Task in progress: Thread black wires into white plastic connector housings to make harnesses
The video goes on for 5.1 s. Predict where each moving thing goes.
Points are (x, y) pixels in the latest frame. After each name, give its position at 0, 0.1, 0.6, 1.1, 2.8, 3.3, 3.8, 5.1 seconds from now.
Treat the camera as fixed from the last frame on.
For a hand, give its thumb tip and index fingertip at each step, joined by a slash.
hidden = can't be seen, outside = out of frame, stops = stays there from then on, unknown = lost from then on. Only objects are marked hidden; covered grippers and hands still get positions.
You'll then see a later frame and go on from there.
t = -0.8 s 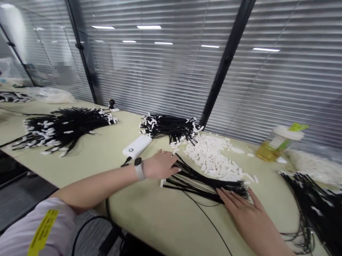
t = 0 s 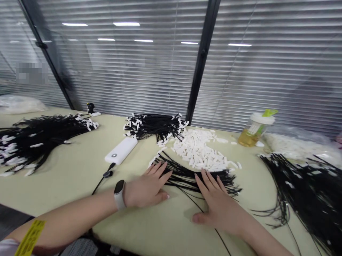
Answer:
bundle of black wires with white connectors: (188, 178) (188, 179) (188, 176) (188, 178) (181, 177) stops
black wire harness with white connector: hidden hidden hidden hidden hidden (221, 178) (209, 196) (199, 212)
small white connector housing: hidden hidden hidden hidden hidden hidden (218, 168) (182, 197)
right hand: (196, 214)/(196, 175) (197, 206)/(196, 175) (213, 185)/(208, 174) (209, 189)/(203, 187) unknown

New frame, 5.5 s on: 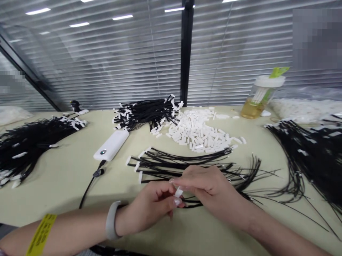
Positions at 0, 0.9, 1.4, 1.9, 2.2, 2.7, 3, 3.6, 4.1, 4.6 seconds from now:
black wire harness with white connector: (198, 203) (193, 206) (191, 208) (198, 211) (193, 210) (186, 206) (187, 205) (209, 198) (201, 194) (199, 193)
small white connector housing: (178, 193) (176, 199) (174, 192) (170, 188) (170, 186) (171, 186) (172, 182) (171, 176) (169, 172) (167, 171)
right hand: (185, 184)/(168, 189) (183, 192)/(172, 196) (179, 187)/(179, 193) (180, 197)/(182, 217) (182, 196)/(184, 217) (187, 199)/(188, 219) (188, 192)/(191, 201) (225, 134)/(221, 123) (194, 167)/(199, 177) (196, 165)/(202, 175)

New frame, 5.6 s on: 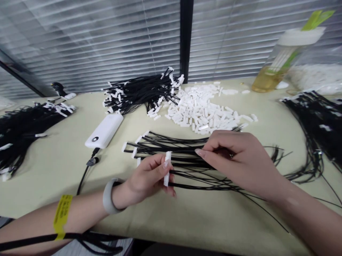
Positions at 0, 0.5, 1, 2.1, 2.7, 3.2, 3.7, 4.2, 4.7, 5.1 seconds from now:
black wire harness with white connector: (206, 182) (205, 182) (197, 186) (196, 180) (199, 185) (207, 178) (220, 165) (213, 144) (227, 138) (215, 150)
small white connector housing: (168, 157) (168, 157) (176, 178) (167, 159) (180, 162) (181, 155) (176, 149) (172, 128) (181, 123) (172, 140)
left hand: (173, 165)/(171, 171) (174, 165)/(171, 171) (174, 187)/(169, 194) (174, 166)/(169, 175) (189, 168)/(183, 180) (189, 160)/(185, 172) (182, 153)/(180, 161) (173, 123)/(174, 129) (186, 115)/(183, 125) (180, 142)/(178, 151)
right hand: (201, 152)/(209, 163) (200, 153)/(208, 163) (191, 172)/(194, 180) (196, 165)/(202, 168) (205, 174)/(207, 182) (213, 167)/(205, 162) (274, 123)/(271, 122) (251, 112)/(240, 106) (337, 66)/(302, 83) (234, 136)/(233, 144)

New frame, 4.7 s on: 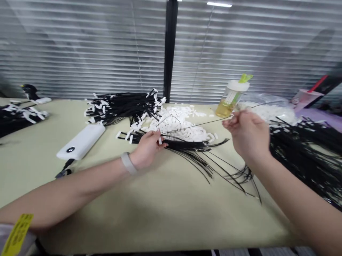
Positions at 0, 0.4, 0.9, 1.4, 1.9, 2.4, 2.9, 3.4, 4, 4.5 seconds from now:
black wire harness with white connector: (192, 149) (183, 158) (185, 163) (184, 161) (182, 170) (179, 173) (178, 177) (178, 180) (173, 175) (173, 175)
small white connector housing: (159, 136) (151, 150) (158, 155) (158, 157) (162, 162) (164, 162) (164, 164) (165, 164) (162, 159) (162, 159)
left hand: (164, 130)/(161, 137) (157, 152)/(155, 160) (163, 159)/(162, 167) (163, 160)/(161, 170) (166, 165)/(164, 174) (167, 166)/(165, 176) (168, 169)/(165, 179) (168, 168)/(164, 179) (166, 164)/(164, 174) (166, 164)/(164, 173)
right hand: (246, 108)/(233, 115) (195, 148)/(195, 154) (192, 158)/(188, 158) (223, 132)/(225, 114) (182, 159)/(177, 162) (178, 162)/(173, 164) (179, 164)/(173, 164) (179, 161)/(175, 163) (179, 174)/(181, 181) (181, 173)/(179, 178)

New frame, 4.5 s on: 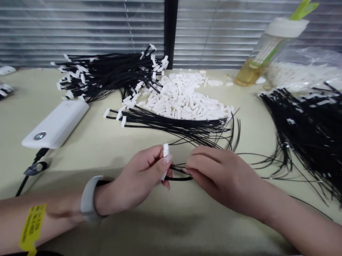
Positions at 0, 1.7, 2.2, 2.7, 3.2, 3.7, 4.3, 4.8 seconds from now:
black wire harness with white connector: (184, 171) (204, 163) (201, 164) (200, 165) (199, 172) (196, 183) (194, 178) (182, 174)
small white connector housing: (166, 150) (166, 150) (166, 149) (166, 149) (167, 152) (172, 157) (170, 152) (168, 150)
left hand: (173, 158)/(171, 170) (173, 157)/(169, 170) (172, 157)/(170, 169) (173, 157)/(170, 169) (175, 159)/(171, 173) (177, 166)/(172, 180) (177, 162)/(171, 175) (174, 160)/(170, 172)
right hand: (194, 169)/(191, 175) (277, 123)/(244, 124) (212, 151)/(216, 158) (215, 149)/(220, 156) (207, 152)/(204, 153) (200, 160)/(195, 162) (199, 162)/(196, 159) (191, 175)/(192, 178)

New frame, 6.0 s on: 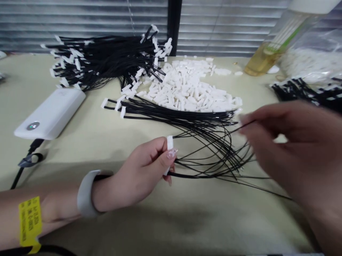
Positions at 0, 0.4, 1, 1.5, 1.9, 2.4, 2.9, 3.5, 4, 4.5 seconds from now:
black wire harness with white connector: (208, 160) (211, 162) (206, 169) (201, 173) (201, 176) (198, 180) (195, 160) (203, 156) (198, 153) (204, 150)
small white connector housing: (170, 143) (172, 146) (173, 148) (175, 150) (178, 154) (177, 155) (162, 138) (160, 135) (158, 134) (158, 132)
left hand: (178, 152)/(173, 164) (179, 155)/(174, 168) (180, 157)/(175, 170) (180, 160)/(177, 173) (183, 164)/(177, 176) (183, 163)/(176, 177) (173, 142)/(169, 159) (170, 139)/(167, 155) (167, 137)/(167, 150) (165, 136)/(166, 150)

